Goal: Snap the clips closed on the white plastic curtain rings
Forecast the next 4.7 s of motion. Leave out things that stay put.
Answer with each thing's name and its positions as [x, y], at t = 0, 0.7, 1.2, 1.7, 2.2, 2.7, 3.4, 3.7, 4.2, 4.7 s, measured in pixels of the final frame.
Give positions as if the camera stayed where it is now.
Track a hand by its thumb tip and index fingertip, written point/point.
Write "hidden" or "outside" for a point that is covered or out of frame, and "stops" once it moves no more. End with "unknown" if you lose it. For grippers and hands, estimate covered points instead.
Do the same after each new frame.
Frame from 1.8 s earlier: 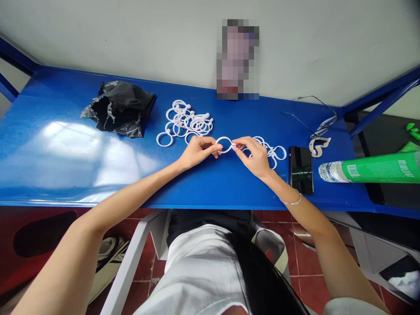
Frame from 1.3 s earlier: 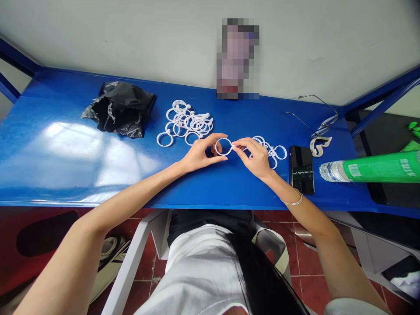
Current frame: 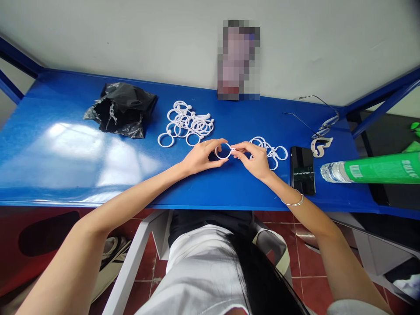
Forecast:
white plastic curtain ring: [223, 151] [221, 152] [221, 157] [221, 159] [213, 137] hidden hidden hidden hidden hidden
white plastic curtain ring: hidden hidden hidden hidden hidden hidden [233, 156] [228, 144] [227, 144] [225, 149]
left hand: [228, 161]/[228, 144] [230, 164]/[226, 148] [231, 169]/[225, 153] [231, 173]/[226, 155] [218, 144]/[217, 130] [205, 131]/[206, 119] [226, 160]/[228, 157] [223, 152]/[223, 150] [225, 155]/[227, 140] [226, 159]/[227, 141]
right hand: [232, 152]/[230, 149] [230, 156]/[229, 154] [230, 158]/[231, 161] [231, 160]/[231, 163] [246, 142]/[241, 140] [261, 135]/[254, 136] [234, 149]/[230, 148] [237, 149]/[233, 142] [237, 148]/[233, 145] [234, 151]/[231, 147]

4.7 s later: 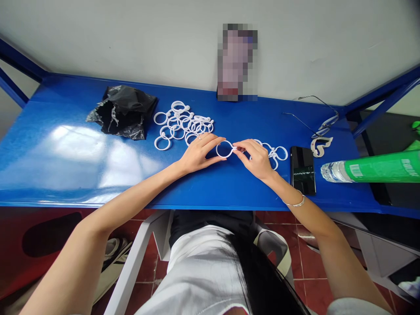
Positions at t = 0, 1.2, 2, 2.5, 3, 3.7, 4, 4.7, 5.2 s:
white plastic curtain ring: [224, 150] [223, 154] [222, 153] [223, 156] [222, 157] [225, 152] [213, 139] [214, 128] [213, 128]
white plastic curtain ring: hidden hidden hidden hidden hidden hidden [248, 157] [245, 159] [229, 177]
white plastic curtain ring: hidden hidden hidden hidden hidden hidden [255, 162] [253, 163] [239, 180]
left hand: [226, 160]/[226, 141] [228, 166]/[224, 148] [228, 164]/[223, 147] [227, 167]/[224, 150] [228, 167]/[225, 151] [227, 159]/[226, 144] [220, 147]/[213, 134] [212, 142]/[217, 127] [222, 156]/[234, 153]
right hand: [234, 151]/[230, 147] [233, 154]/[232, 157] [231, 154]/[232, 154] [232, 156]/[234, 160] [233, 156]/[234, 161] [231, 158]/[228, 157] [253, 142]/[244, 135] [254, 141]/[248, 142] [240, 145]/[234, 147]

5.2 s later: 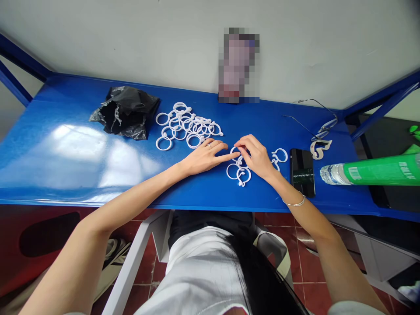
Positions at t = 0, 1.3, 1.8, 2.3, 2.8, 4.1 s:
white plastic curtain ring: [237, 154] [220, 140] [224, 146] [231, 144] [227, 154] [224, 154]
left hand: [222, 157]/[235, 154] [221, 146]/[217, 148] [225, 155]/[223, 153] [226, 157]/[236, 146] [227, 159]/[232, 145] [230, 166]/[227, 148]
right hand: [240, 146]/[234, 148] [248, 143]/[242, 144] [231, 154]/[231, 152] [238, 150]/[238, 158] [235, 154]/[237, 165] [233, 156]/[231, 157]

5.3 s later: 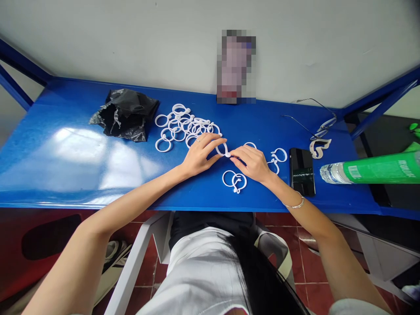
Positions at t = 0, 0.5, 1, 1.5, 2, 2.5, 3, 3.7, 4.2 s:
white plastic curtain ring: [250, 148] [250, 148] [245, 146] [226, 149] [223, 153] stops
left hand: [222, 153]/[228, 141] [208, 135]/[206, 120] [208, 135]/[204, 121] [226, 160]/[226, 134] [225, 159]/[228, 144] [224, 158]/[228, 145] stops
right hand: [230, 158]/[228, 156] [260, 138]/[261, 140] [251, 149]/[253, 149] [235, 152]/[234, 150] [233, 156]/[230, 153] [233, 155]/[232, 153] [234, 156]/[233, 156] [236, 157]/[235, 161] [234, 157]/[235, 159]

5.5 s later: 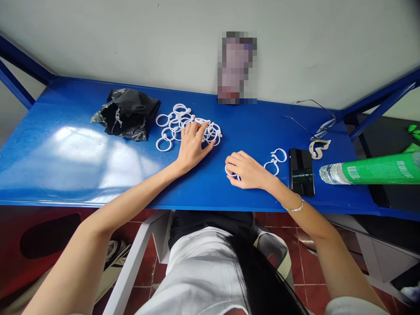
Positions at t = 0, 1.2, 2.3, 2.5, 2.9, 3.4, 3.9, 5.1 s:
white plastic curtain ring: [230, 170] [231, 154] [225, 151] [224, 152] [224, 153] [224, 154] [224, 157] [221, 147]
white plastic curtain ring: [239, 177] [247, 172] stops
left hand: [213, 140]/[211, 123] [227, 161]/[225, 159] [228, 163]/[226, 147] [228, 166]/[228, 146] [227, 163]/[226, 147] [228, 166]/[231, 143] [229, 168]/[228, 151] [225, 156]/[225, 136]
right hand: [228, 174]/[229, 173] [238, 146]/[227, 148] [234, 154]/[231, 151] [234, 156]/[231, 153] [232, 157]/[231, 154] [231, 158]/[231, 158] [232, 157]/[233, 160] [239, 155]/[236, 150]

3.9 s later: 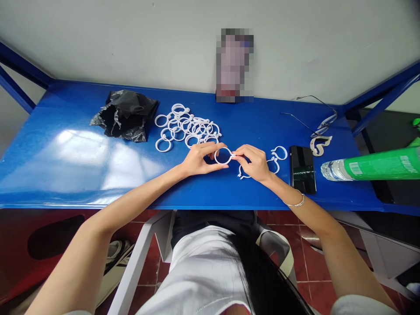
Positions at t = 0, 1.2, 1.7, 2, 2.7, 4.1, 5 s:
white plastic curtain ring: [223, 156] [220, 146] [212, 142] hidden hidden hidden hidden
white plastic curtain ring: [247, 171] [247, 171] [238, 168] [229, 161] [228, 157] [224, 158] [223, 151]
left hand: [229, 167]/[227, 150] [225, 155]/[224, 135] [213, 137]/[207, 122] [218, 141]/[215, 126] [226, 157]/[233, 150] [227, 153]/[233, 159] [229, 163]/[228, 142]
right hand: [231, 156]/[232, 159] [238, 153]/[235, 149] [239, 161]/[241, 164] [233, 155]/[234, 157] [231, 152]/[234, 153] stops

